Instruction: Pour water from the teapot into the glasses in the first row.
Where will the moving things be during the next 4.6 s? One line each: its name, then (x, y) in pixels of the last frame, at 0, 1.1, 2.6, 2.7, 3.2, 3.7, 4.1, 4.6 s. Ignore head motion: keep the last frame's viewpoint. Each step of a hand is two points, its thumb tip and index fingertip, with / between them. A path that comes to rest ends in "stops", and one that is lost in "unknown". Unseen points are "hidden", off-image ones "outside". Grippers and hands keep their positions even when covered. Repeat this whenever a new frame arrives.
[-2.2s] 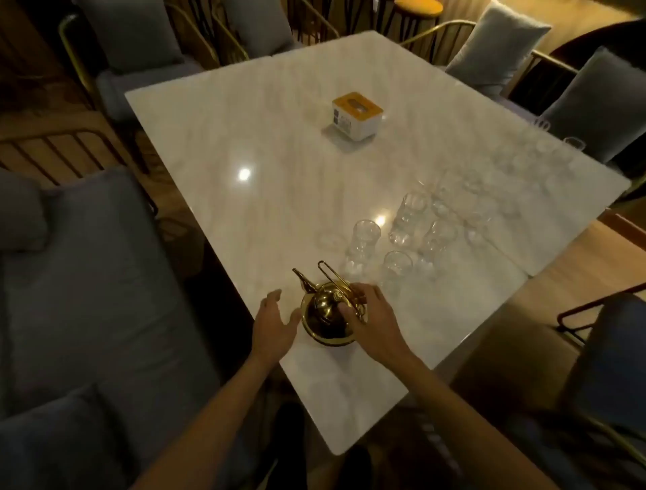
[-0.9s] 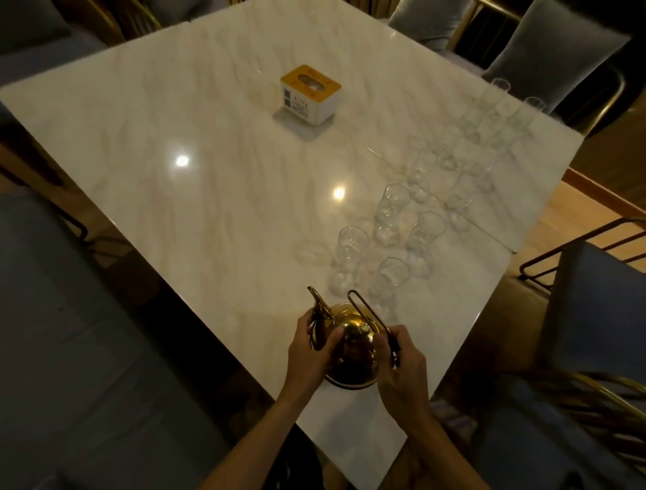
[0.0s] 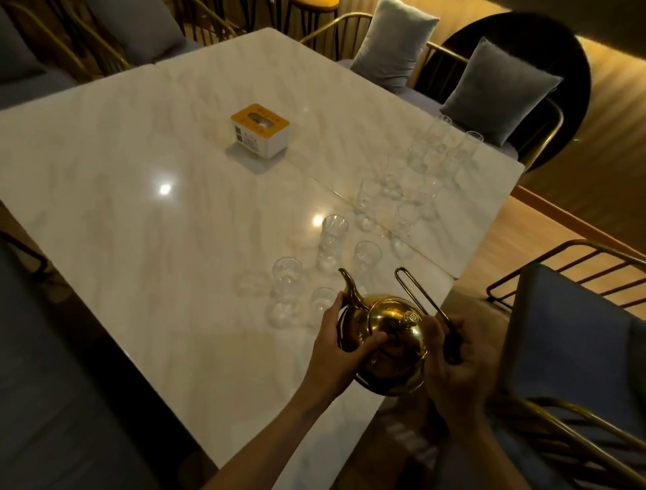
golden teapot: (390, 341) (393, 345) (391, 349) (392, 350) (395, 355) (397, 360) (392, 359) (390, 351)
left hand: (386, 335)/(350, 288) (387, 340)/(361, 322) (382, 337)/(366, 334) (383, 336)/(367, 334) (382, 341)/(371, 341) (384, 343)/(374, 343) (386, 343)/(368, 337) (383, 338)/(360, 320)
right hand: (434, 322)/(427, 332) (416, 312)/(419, 328) (394, 303)/(404, 319) (393, 304)/(404, 319) (393, 305)/(403, 317) (394, 307)/(403, 318) (401, 314)/(411, 330) (412, 312)/(417, 332)

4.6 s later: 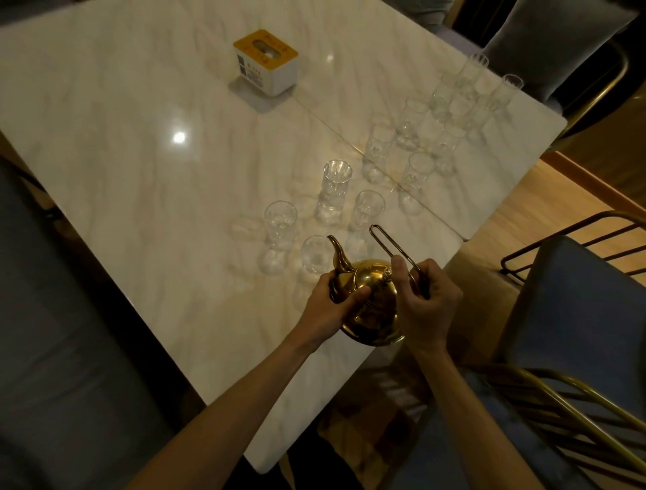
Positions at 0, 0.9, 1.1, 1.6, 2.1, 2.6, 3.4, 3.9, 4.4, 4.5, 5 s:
golden teapot: (373, 300) (311, 256) (283, 253) (265, 263) (269, 270) (266, 269) (264, 272) (263, 275) (263, 275) (264, 275) (261, 264)
left hand: (369, 287)/(349, 269) (312, 244)/(305, 217) (286, 239)/(291, 218) (275, 253)/(281, 239) (276, 257)/(281, 248) (275, 250)/(282, 252) (272, 254)/(282, 260) (271, 254)/(282, 263) (273, 252)/(283, 262) (271, 253)/(282, 258) (271, 247)/(278, 239)
right hand: (401, 259)/(405, 282) (345, 219)/(348, 250) (312, 218)/(319, 252) (286, 223)/(291, 255) (286, 221)/(289, 244) (286, 212)/(287, 229) (280, 208)/(281, 229) (278, 207)/(283, 229) (280, 207)/(284, 228) (285, 211)/(286, 233) (287, 211)/(285, 239)

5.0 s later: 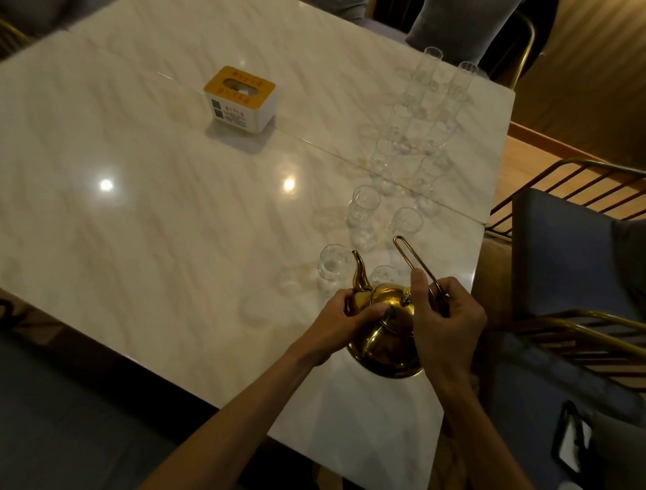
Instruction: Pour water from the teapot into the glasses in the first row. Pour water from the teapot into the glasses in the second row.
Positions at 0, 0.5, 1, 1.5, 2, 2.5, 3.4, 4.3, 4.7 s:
golden teapot: (388, 328) (385, 313) (409, 292) (516, 275) (569, 278) (584, 295) (526, 220) (507, 200) (505, 193)
left hand: (382, 306)/(366, 291) (382, 296)/(365, 275) (411, 281)/(377, 246) (518, 265)/(441, 228) (576, 263)/(495, 236) (597, 285)/(505, 257) (511, 219)/(473, 218) (488, 200)/(454, 212) (484, 195)/(454, 212)
right hand: (419, 275)/(421, 300) (426, 276)/(426, 304) (468, 268)/(465, 295) (593, 234)/(577, 261) (639, 226)/(623, 251) (639, 245)/(626, 263) (533, 188)/(524, 171) (501, 171)/(488, 162) (493, 166)/(482, 157)

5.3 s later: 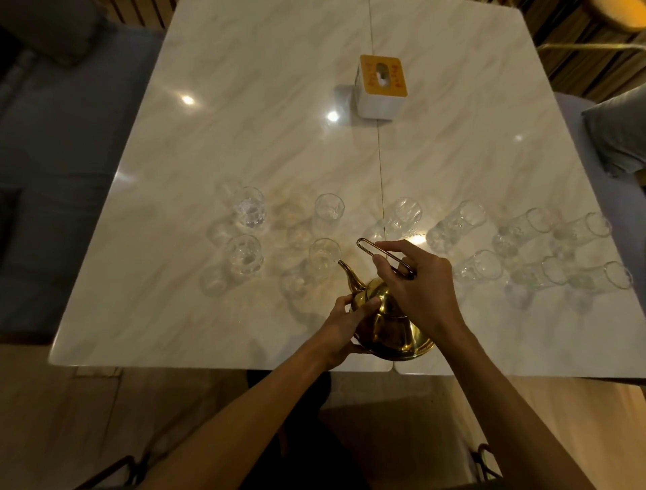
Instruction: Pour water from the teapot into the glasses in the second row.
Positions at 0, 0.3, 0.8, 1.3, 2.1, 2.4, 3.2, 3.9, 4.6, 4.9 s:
golden teapot: (391, 318) (392, 317) (392, 315) (388, 315) (386, 305) (389, 294) (383, 242) (381, 244) (380, 252) (379, 253)
left hand: (378, 300)/(361, 296) (379, 298)/(362, 296) (378, 297)/(364, 297) (378, 297)/(359, 291) (379, 297)/(356, 277) (382, 284)/(358, 262) (379, 231)/(361, 220) (374, 234)/(360, 233) (371, 240)/(357, 241) (370, 240)/(357, 243)
right hand: (377, 257)/(378, 240) (375, 254)/(377, 237) (371, 247)/(372, 233) (379, 256)/(381, 240) (401, 266)/(405, 247) (412, 250)/(415, 231) (396, 184)/(404, 168) (380, 177)/(385, 161) (374, 184)/(380, 171) (370, 182)/(377, 171)

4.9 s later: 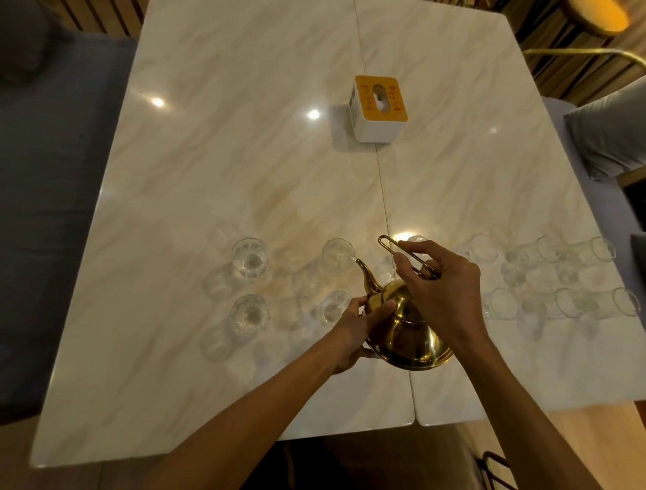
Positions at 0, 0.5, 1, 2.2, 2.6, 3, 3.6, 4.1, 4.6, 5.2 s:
golden teapot: (408, 324) (408, 324) (409, 325) (419, 307) (451, 317) (490, 348) (568, 412) (562, 414) (538, 405) (535, 404)
left hand: (394, 305)/(374, 299) (392, 304)/(374, 300) (394, 305)/(376, 299) (427, 298)/(381, 261) (462, 311)/(410, 263) (499, 341)/(443, 288) (573, 398)/(498, 342) (545, 391)/(492, 354) (520, 380)/(474, 357) (510, 375)/(475, 361)
right hand: (399, 254)/(404, 239) (397, 252)/(400, 236) (401, 254)/(404, 239) (458, 273)/(461, 268) (507, 285)/(505, 275) (561, 323)/(560, 308) (632, 388)/(631, 376) (613, 385)/(617, 361) (567, 360)/(563, 339) (549, 345)/(542, 330)

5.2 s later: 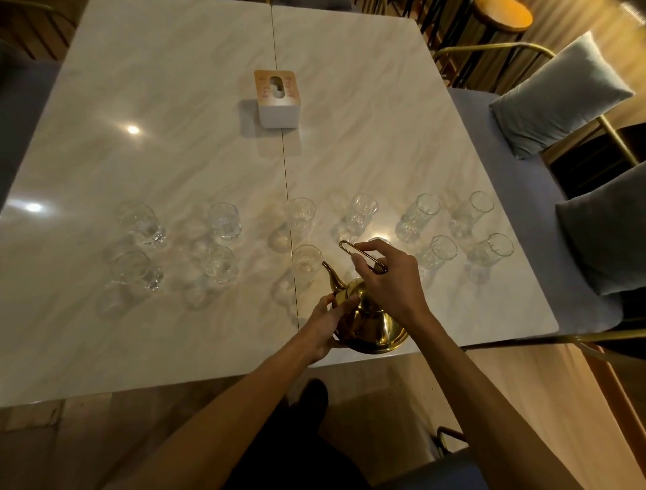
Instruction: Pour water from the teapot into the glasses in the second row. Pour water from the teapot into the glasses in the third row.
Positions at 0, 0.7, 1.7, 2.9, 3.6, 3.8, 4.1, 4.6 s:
golden teapot: (368, 316) (368, 312) (367, 309) (368, 314) (362, 286) (363, 266) (361, 235) (354, 226)
left hand: (355, 298)/(342, 297) (353, 291)/(345, 297) (350, 287)/(349, 296) (356, 296)/(339, 292) (355, 268)/(331, 255) (356, 250)/(333, 237) (355, 222)/(332, 211) (347, 214)/(331, 213)
right hand: (356, 253)/(356, 244) (344, 246)/(346, 236) (337, 239)/(341, 229) (357, 255)/(359, 242) (372, 231)/(375, 216) (375, 209)/(378, 192) (372, 175)/(375, 159) (353, 165)/(354, 153)

